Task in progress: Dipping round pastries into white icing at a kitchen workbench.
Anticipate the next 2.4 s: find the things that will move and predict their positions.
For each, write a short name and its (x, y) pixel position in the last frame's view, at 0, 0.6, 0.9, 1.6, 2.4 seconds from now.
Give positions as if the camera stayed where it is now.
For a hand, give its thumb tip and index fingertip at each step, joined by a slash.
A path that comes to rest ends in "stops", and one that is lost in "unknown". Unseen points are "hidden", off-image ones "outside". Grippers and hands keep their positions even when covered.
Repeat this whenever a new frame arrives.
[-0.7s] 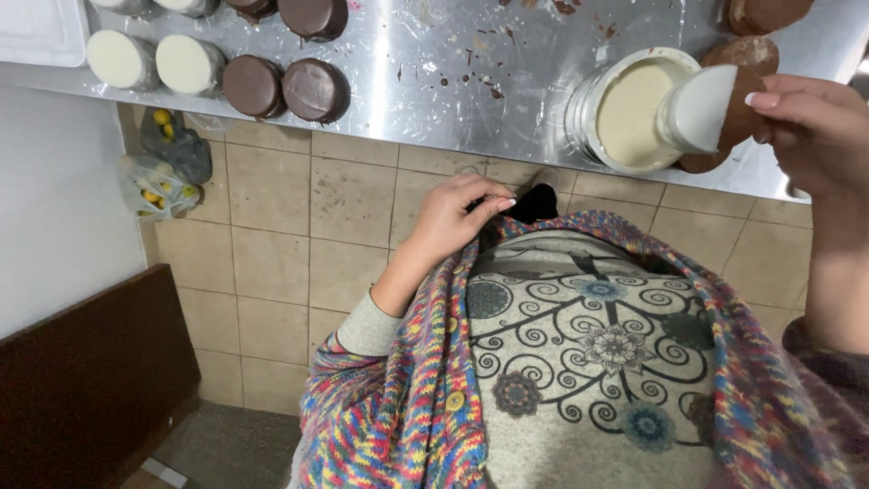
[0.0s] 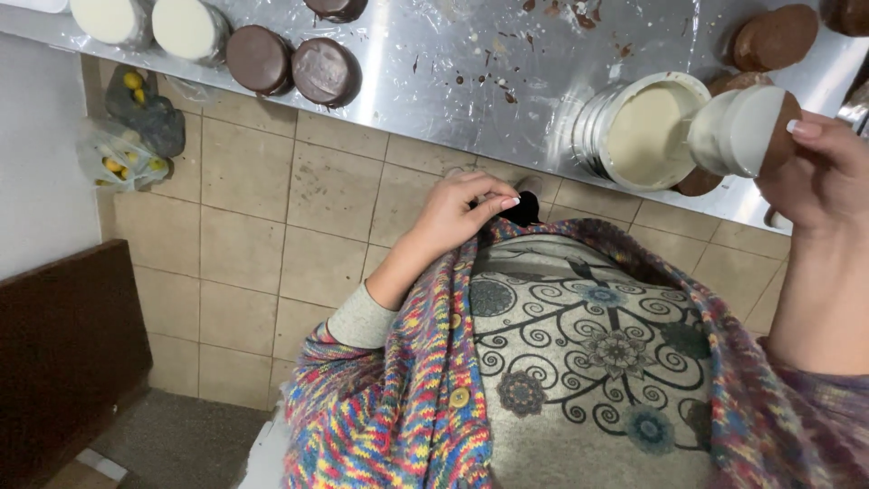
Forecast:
round brown pastry half coated in white icing: (745, 130) (707, 140) (697, 137) (662, 152) (663, 140)
left hand: (511, 205)/(512, 197) (517, 206)/(518, 199) (576, 216)/(581, 189) (600, 162)/(673, 47) (489, 171)/(493, 123)
right hand: (796, 129)/(753, 104) (726, 165)/(765, 135) (706, 174)/(749, 144) (666, 180)/(698, 136) (672, 169)/(705, 142)

